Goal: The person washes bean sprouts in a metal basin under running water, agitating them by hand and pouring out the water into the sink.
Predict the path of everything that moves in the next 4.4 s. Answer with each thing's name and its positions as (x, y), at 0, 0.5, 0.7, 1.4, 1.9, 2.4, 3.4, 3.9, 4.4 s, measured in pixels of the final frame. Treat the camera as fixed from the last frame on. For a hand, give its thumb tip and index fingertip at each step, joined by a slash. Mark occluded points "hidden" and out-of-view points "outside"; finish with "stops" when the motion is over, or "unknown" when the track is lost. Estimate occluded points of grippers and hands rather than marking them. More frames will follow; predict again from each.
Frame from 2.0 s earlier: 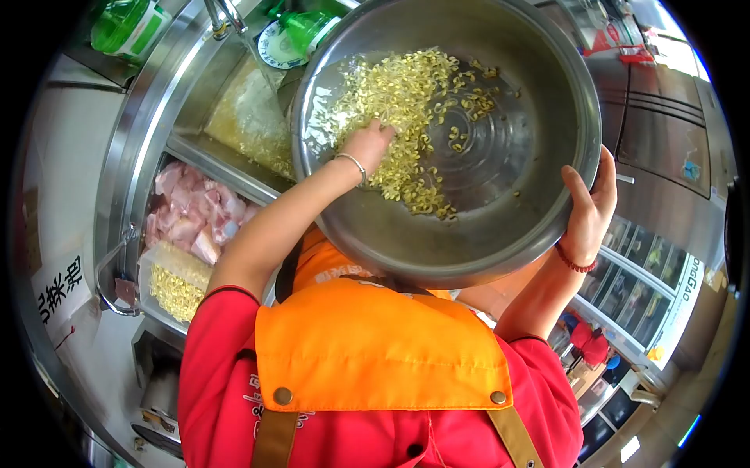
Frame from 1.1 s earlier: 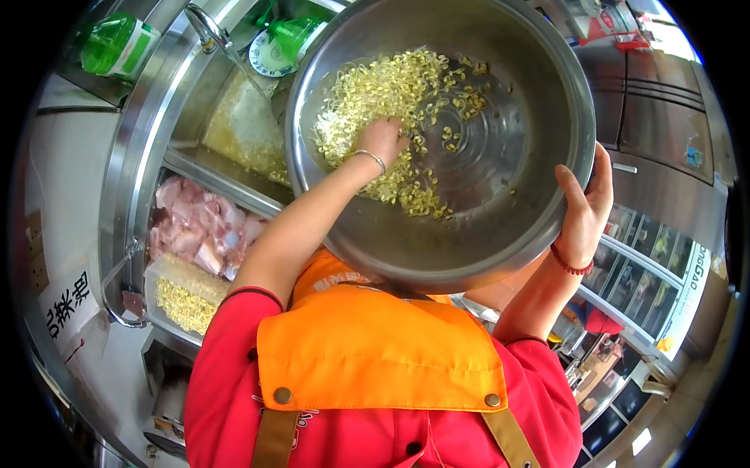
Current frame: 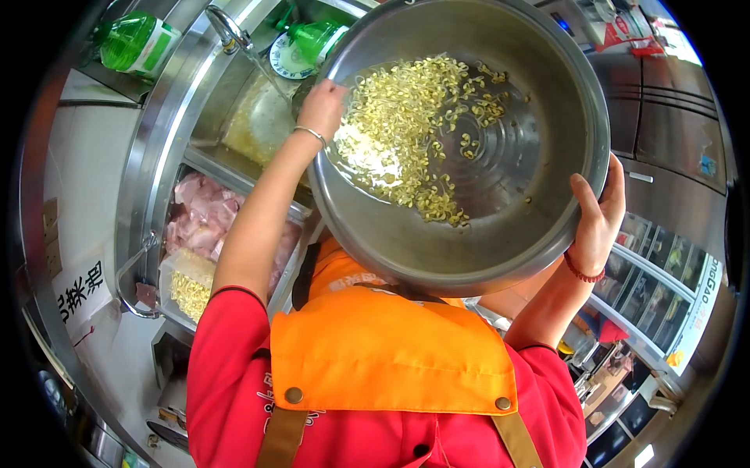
pile of wet bean sprouts: (401, 126) (406, 126) (400, 123) (404, 132) (402, 131) (387, 129) (398, 152) (394, 139) (392, 139)
left hand: (340, 104)/(344, 94) (377, 173)/(383, 167) (385, 180)/(389, 176) (399, 114)/(416, 77) (402, 173)/(414, 146) (432, 231)/(447, 203) (408, 156)/(399, 132) (430, 197)/(436, 168) (444, 219)/(459, 199)

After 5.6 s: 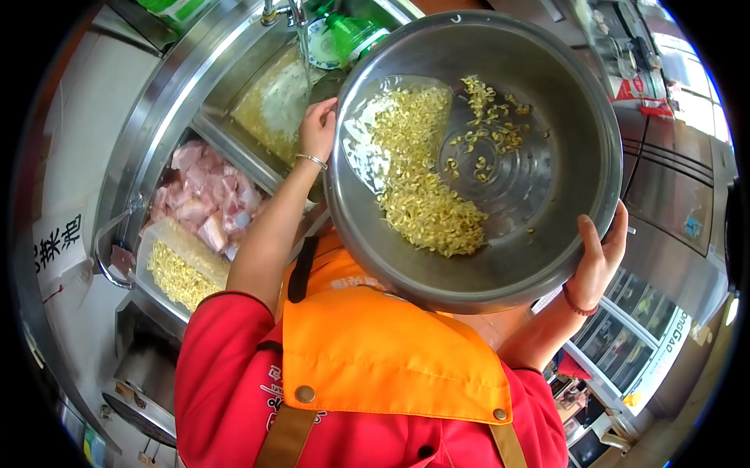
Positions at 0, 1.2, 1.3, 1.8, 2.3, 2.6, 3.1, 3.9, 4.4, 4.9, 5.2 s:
large metal basin: (473, 161) (468, 165) (469, 165) (466, 167) (466, 167) (465, 168) (465, 169) (465, 170) (464, 173) stops
pile of wet bean sprouts: (415, 167) (409, 175) (408, 175) (407, 176) (407, 177) (407, 178) (404, 180) (403, 180) (400, 184) (412, 174) (413, 176)
left hand: (334, 112)/(335, 100) (331, 103)/(335, 96) (331, 111)/(334, 101) (345, 135)/(351, 119) (380, 142)/(382, 138) (370, 127)/(374, 113) (341, 129)/(354, 111) (373, 96)/(379, 83) (329, 129)/(332, 113) (388, 145)/(380, 121) (413, 165)/(399, 132)
right hand: (587, 217)/(603, 194) (583, 222)/(602, 194) (583, 222)/(602, 195) (583, 223)/(602, 194) (583, 223)/(603, 196) (582, 225)/(601, 198) (582, 226)/(602, 198) (581, 228)/(601, 201) (580, 231)/(600, 202) stops

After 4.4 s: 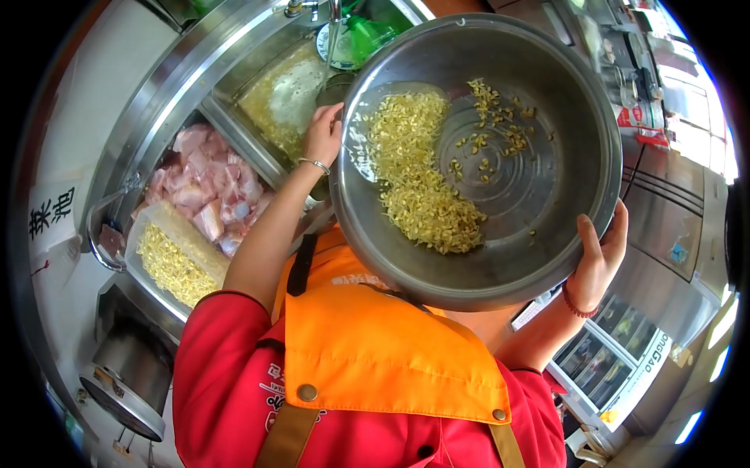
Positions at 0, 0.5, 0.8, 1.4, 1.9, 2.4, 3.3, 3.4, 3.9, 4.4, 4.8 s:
left hand: (339, 120)/(343, 105) (396, 141)/(389, 118) (419, 162)/(407, 130) (402, 127)/(394, 100) (422, 155)/(413, 125) (423, 161)/(421, 144) (371, 113)/(369, 99) (341, 97)/(341, 91) (340, 107)/(344, 102) (340, 117)/(339, 104) (358, 136)/(360, 125)

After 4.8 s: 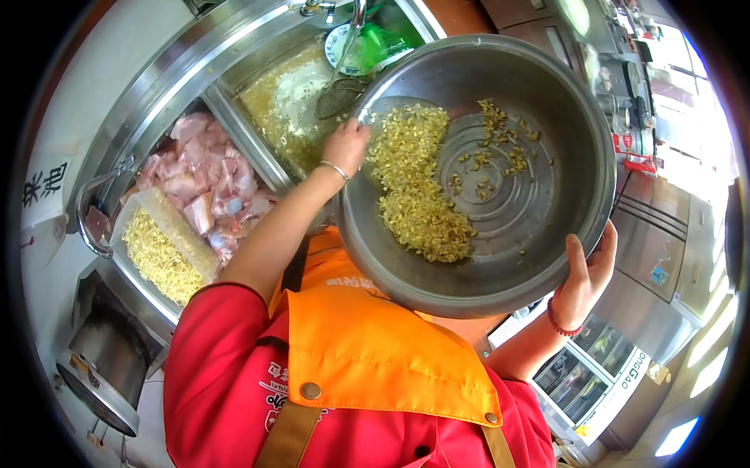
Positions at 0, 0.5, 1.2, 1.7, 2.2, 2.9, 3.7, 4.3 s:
left hand: (362, 142)/(365, 131) (379, 120)/(386, 110) (353, 108)/(354, 99) (379, 140)/(381, 124) (396, 159)/(403, 140) (343, 119)/(343, 109) (345, 127)/(346, 114) (354, 126)/(351, 115)
right hand: (575, 238)/(597, 211) (575, 238)/(597, 213) (574, 236)/(597, 210) (573, 235)/(596, 209) (573, 238)/(597, 211) (570, 238)/(595, 211) (566, 236)/(593, 207) (559, 233)/(587, 204)

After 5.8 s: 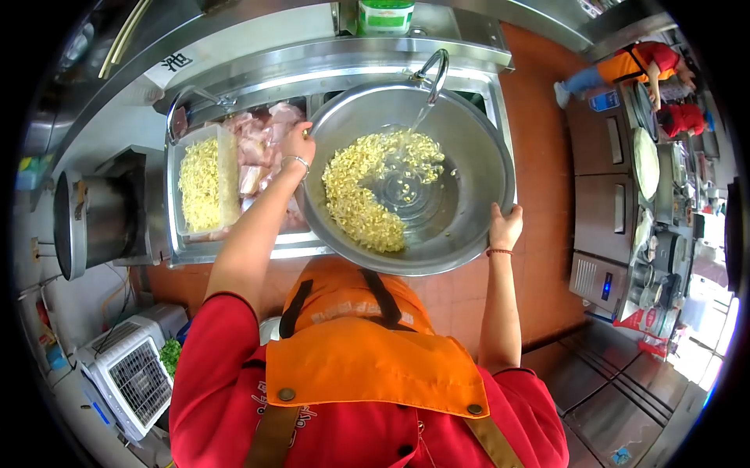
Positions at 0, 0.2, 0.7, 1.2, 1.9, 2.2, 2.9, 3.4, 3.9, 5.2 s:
pile of wet bean sprouts: (366, 181) (366, 172) (362, 156) (374, 149) (380, 150) (373, 156) (370, 163) (373, 153) (374, 155) (382, 143)
left hand: (306, 135)/(309, 123) (307, 133)/(312, 121) (305, 140)/(312, 126) (319, 169)/(327, 155) (354, 186)/(351, 174) (351, 189)/(350, 176) (339, 183)/(342, 175) (343, 184)/(345, 176) (344, 185)/(346, 179) (333, 172)/(346, 170)
right hand: (493, 204)/(508, 207) (491, 202)/(510, 204) (361, 225)/(337, 198) (399, 144)/(402, 122) (362, 161)/(363, 141) (396, 159)/(389, 143) (397, 153)/(388, 146) (379, 212)/(361, 190) (400, 167)/(393, 146) (339, 169)/(337, 160)

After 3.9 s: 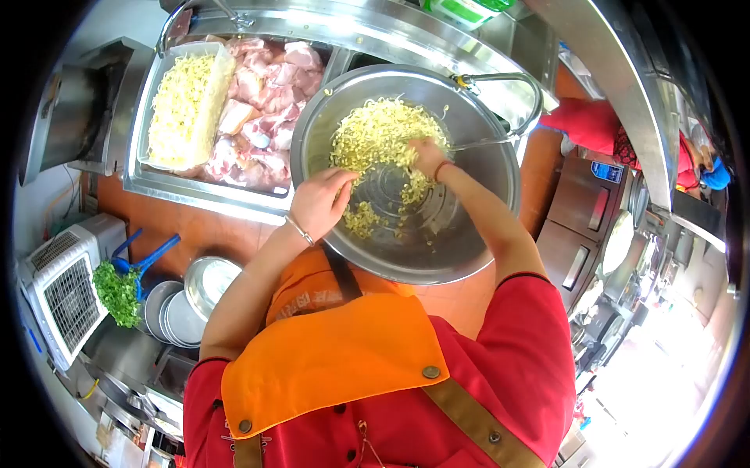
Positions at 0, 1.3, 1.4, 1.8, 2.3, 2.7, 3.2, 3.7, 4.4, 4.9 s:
pile of wet bean sprouts: (383, 142) (398, 136) (396, 137) (389, 143) (375, 127) (378, 153) (381, 149) (381, 148) (386, 138) (384, 139)
handful of bean sprouts: hidden (345, 195) (342, 197) (335, 195) (364, 180) (256, 144) (178, 97) hidden hidden hidden
left hand: (349, 185)/(354, 178) (341, 163)/(357, 166) (335, 164)/(352, 167) (327, 163)/(344, 164) (357, 141)/(375, 151) (248, 104)/(272, 101) (186, 102)/(178, 85) (223, 120)/(225, 98) (336, 175)/(345, 161) (366, 156)/(375, 163)
right hand: (406, 168)/(407, 141) (340, 144)/(341, 133) (345, 161)/(341, 151) (401, 202)/(395, 186) (386, 149)/(378, 132) (371, 174)/(369, 149) (365, 181)/(364, 164) (345, 213)/(335, 179) (405, 158)/(406, 146) (392, 120)/(406, 105)

